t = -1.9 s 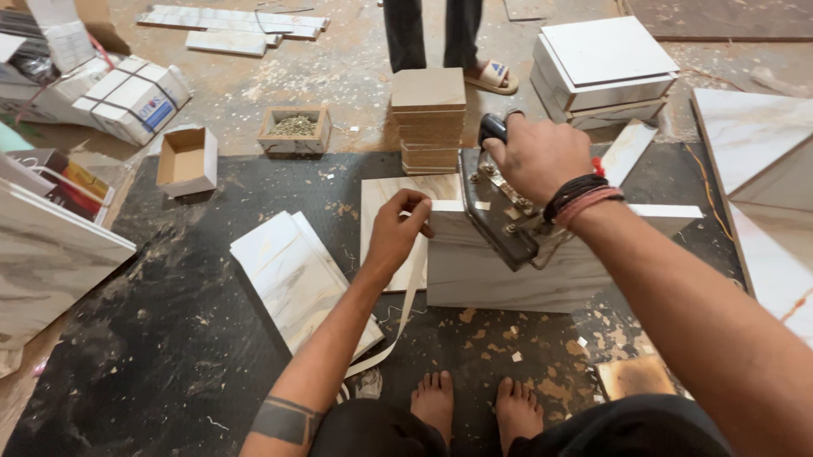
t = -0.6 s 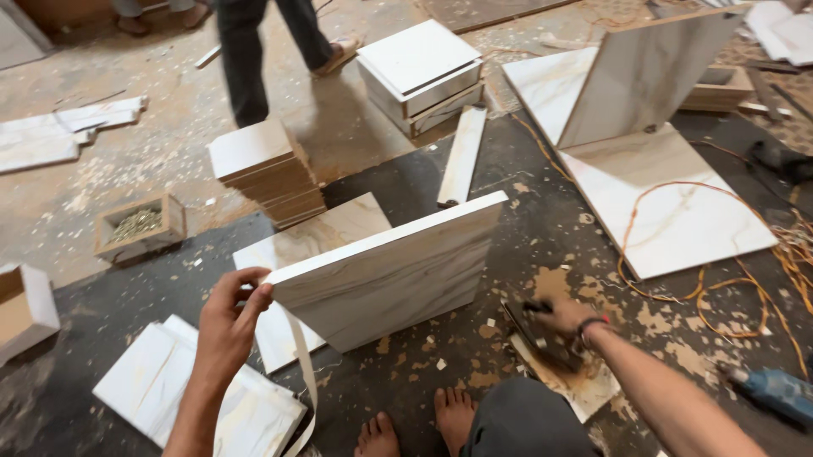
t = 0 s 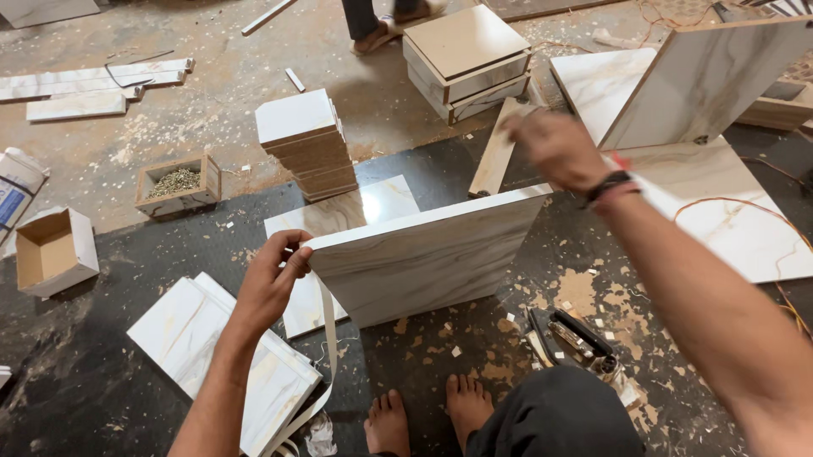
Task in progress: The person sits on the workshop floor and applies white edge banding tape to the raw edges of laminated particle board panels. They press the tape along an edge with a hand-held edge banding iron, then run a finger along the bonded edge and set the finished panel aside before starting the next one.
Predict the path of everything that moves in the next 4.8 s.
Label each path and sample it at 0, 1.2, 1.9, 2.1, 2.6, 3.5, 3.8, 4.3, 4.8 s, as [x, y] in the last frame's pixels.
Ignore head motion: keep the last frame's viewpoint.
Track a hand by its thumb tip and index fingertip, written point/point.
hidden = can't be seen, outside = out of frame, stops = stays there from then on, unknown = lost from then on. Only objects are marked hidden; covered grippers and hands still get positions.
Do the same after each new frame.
marble-patterned laminated panel: [429, 260] [423, 259] [428, 261] [429, 266] [426, 289] [421, 263] [423, 265] [426, 272] [423, 266]
roll of white edge banding tape: [332, 355] hidden [319, 386] stops
left hand: [309, 247]/[311, 240] [413, 252]/[401, 185] [372, 252]/[348, 228] [366, 255]/[347, 229] [361, 271]/[349, 241] [357, 257]/[344, 227] [361, 261]/[347, 233] [364, 272]/[348, 242] [365, 264]/[349, 231]
right hand: [518, 129]/[507, 134] [478, 189]/[468, 173] [398, 256]/[380, 189] [377, 255]/[367, 205] [472, 260]/[473, 193] [466, 235]/[470, 185] [472, 243]/[475, 192] [479, 249]/[483, 204] [475, 241]/[482, 194]

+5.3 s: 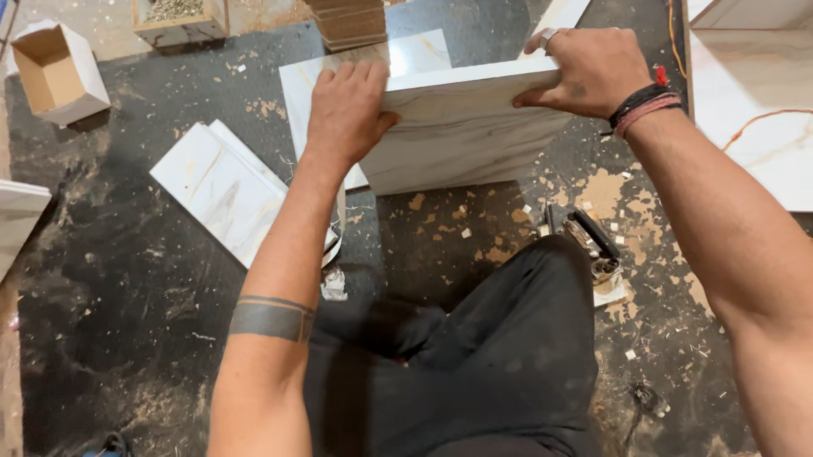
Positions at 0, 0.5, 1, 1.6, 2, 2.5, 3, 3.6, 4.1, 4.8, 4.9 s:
marble-patterned laminated panel: [457, 131] [446, 131] [457, 128] [467, 118] [472, 116] [474, 119] [462, 130] stops
small scorched board: [605, 284] [605, 284] [605, 284] [588, 276] [579, 242] [567, 214] [560, 214] stops
left hand: [395, 119]/[381, 80] [389, 122]/[374, 80] [387, 128]/[365, 99] [388, 130]/[367, 97] [391, 126]/[371, 97] [393, 127]/[373, 95] [392, 123]/[372, 87] [389, 118]/[370, 78] [453, 115]/[436, 55] [401, 108]/[391, 60] [397, 112]/[386, 62]
right hand: [515, 104]/[534, 51] [505, 109]/[527, 52] [587, 98]/[631, 49] [623, 282]/[600, 279] [604, 256]/[588, 253] [579, 224]/[573, 234] outside [377, 54]/outside [550, 24]/[539, 6] outside [612, 14]/[581, 28]

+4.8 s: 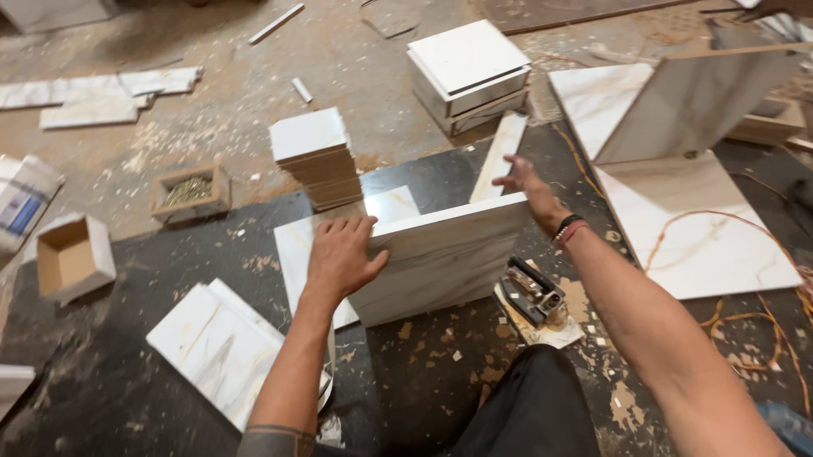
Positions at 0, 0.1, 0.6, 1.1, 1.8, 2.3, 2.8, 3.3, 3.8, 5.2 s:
marble-patterned laminated panel: [438, 264] [438, 261] [439, 265] [436, 266] [442, 265] [431, 267] [434, 270] [429, 284] [417, 281] [435, 298]
roll of white edge banding tape: [332, 362] [332, 362] [332, 362] [332, 362] [332, 362] [332, 362] [332, 362] [332, 362] [332, 362] outside
left hand: [387, 254]/[374, 220] [384, 257]/[371, 222] [382, 261]/[372, 229] [381, 261]/[371, 230] [382, 261]/[372, 233] [386, 265]/[374, 236] [381, 266]/[371, 228] [361, 295]/[329, 265] [391, 278]/[378, 253] outside
right hand: [523, 160]/[505, 160] [532, 170]/[514, 179] [538, 191]/[540, 202] [533, 190]/[538, 194] [533, 185]/[538, 192] [480, 175]/[483, 166] [445, 208]/[445, 178] [417, 287]/[398, 246] [478, 249]/[480, 222] [496, 266]/[502, 257]

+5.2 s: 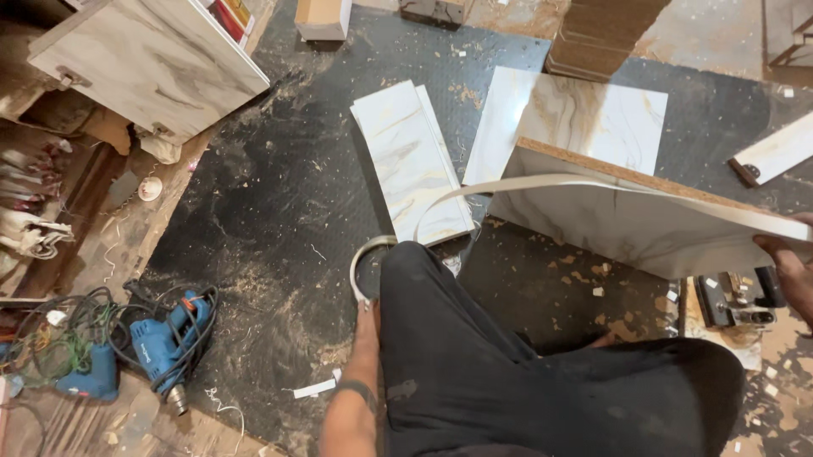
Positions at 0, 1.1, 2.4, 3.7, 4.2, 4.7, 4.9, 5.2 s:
edge banding iron with black handle: [734, 300] [734, 300] [734, 300] [734, 300] [734, 300] [734, 300] [734, 300] [742, 274]
marble-patterned laminated panel: [635, 218] [634, 218] [626, 214] [620, 211] [626, 211] [659, 205] [673, 193] [680, 190]
roll of white edge banding tape: [375, 269] [225, 88] [251, 150] [298, 159] [315, 150] [480, 158] [524, 157] [557, 147]
left hand: [391, 313]/[389, 304] [164, 91]/[177, 102] [158, 44]/[132, 30] [527, 165]/[517, 147] [552, 155]/[549, 137] [718, 193]/[715, 186] [726, 183]/[727, 177] [724, 183]/[727, 175]
right hand: [753, 228]/[768, 224] [754, 229]/[774, 221] [754, 230]/[788, 213] [749, 219]/[773, 199] [744, 210]/[752, 197] outside outside [751, 259]/[767, 262]

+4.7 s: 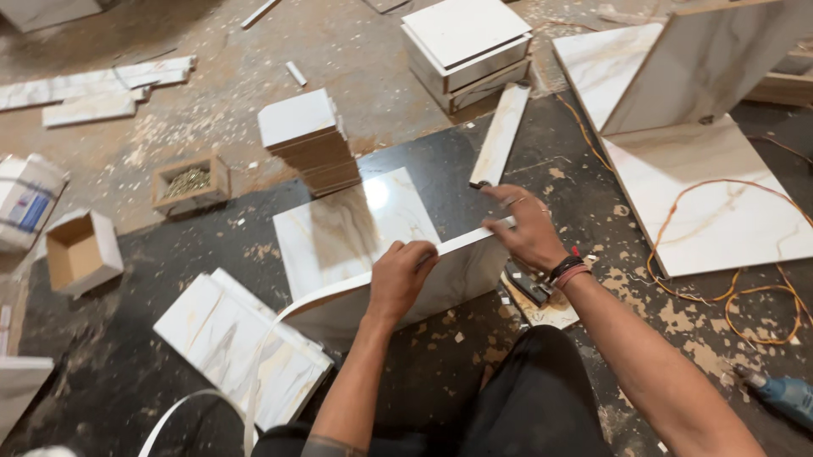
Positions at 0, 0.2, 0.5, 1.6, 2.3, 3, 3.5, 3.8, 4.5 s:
edge banding iron with black handle: [526, 281] [526, 281] [528, 266] [524, 216] [422, 253] [478, 232] [386, 270] [508, 217] [360, 286]
marble-patterned laminated panel: [413, 287] [412, 276] [415, 270] [404, 291] [381, 313] [397, 304] [381, 311] [390, 307] [406, 305]
roll of white edge banding tape: [203, 396] [228, 382] [242, 364] [187, 410] outside outside outside outside outside
left hand: [437, 258]/[433, 254] [436, 249]/[434, 244] [436, 248]/[434, 242] [435, 257]/[434, 251] [373, 282]/[367, 271] [373, 282]/[365, 274] [339, 298]/[331, 290] [339, 296]/[330, 289] [294, 322]/[288, 313]
right hand: [488, 221]/[490, 194] [531, 218]/[541, 216] [523, 253]/[535, 247] [518, 183]/[526, 169] [412, 219]/[422, 200] [469, 193]/[482, 183] [373, 242]/[383, 219] [503, 184]/[511, 162] [347, 254]/[357, 233]

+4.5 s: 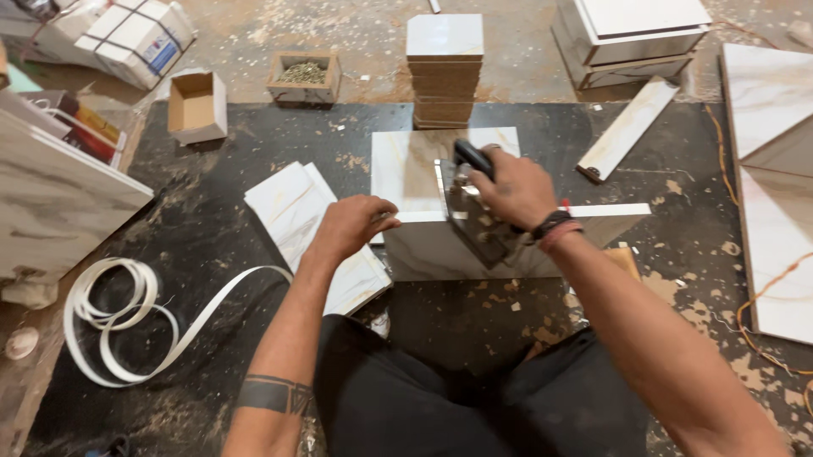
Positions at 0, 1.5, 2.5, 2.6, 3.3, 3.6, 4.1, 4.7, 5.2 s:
edge banding iron with black handle: [480, 209] [408, 209] [412, 209] [422, 208] [658, 197] [631, 198] [402, 212] [568, 205] [668, 260]
marble-patterned laminated panel: [508, 246] [512, 240] [515, 241] [512, 240] [490, 243] [486, 245] [509, 244] [488, 249] [499, 247]
roll of white edge banding tape: [121, 305] [107, 308] [112, 310] [109, 309] [132, 301] [133, 300] [112, 304] [122, 306] [187, 286]
left hand: [398, 222]/[392, 214] [382, 217]/[381, 213] [364, 212]/[379, 218] [368, 211]/[380, 219] [376, 215]/[376, 224] [377, 215]/[376, 225] [346, 215]/[375, 225] [388, 227]/[386, 216] [381, 236]/[378, 224]
right hand: [474, 176]/[486, 161] [399, 176]/[413, 169] [400, 173]/[418, 170] [409, 171]/[426, 171] [671, 160]/[690, 152] [637, 161]/[651, 156] [386, 179]/[405, 174] [567, 170]/[589, 156] [663, 238]/[675, 227]

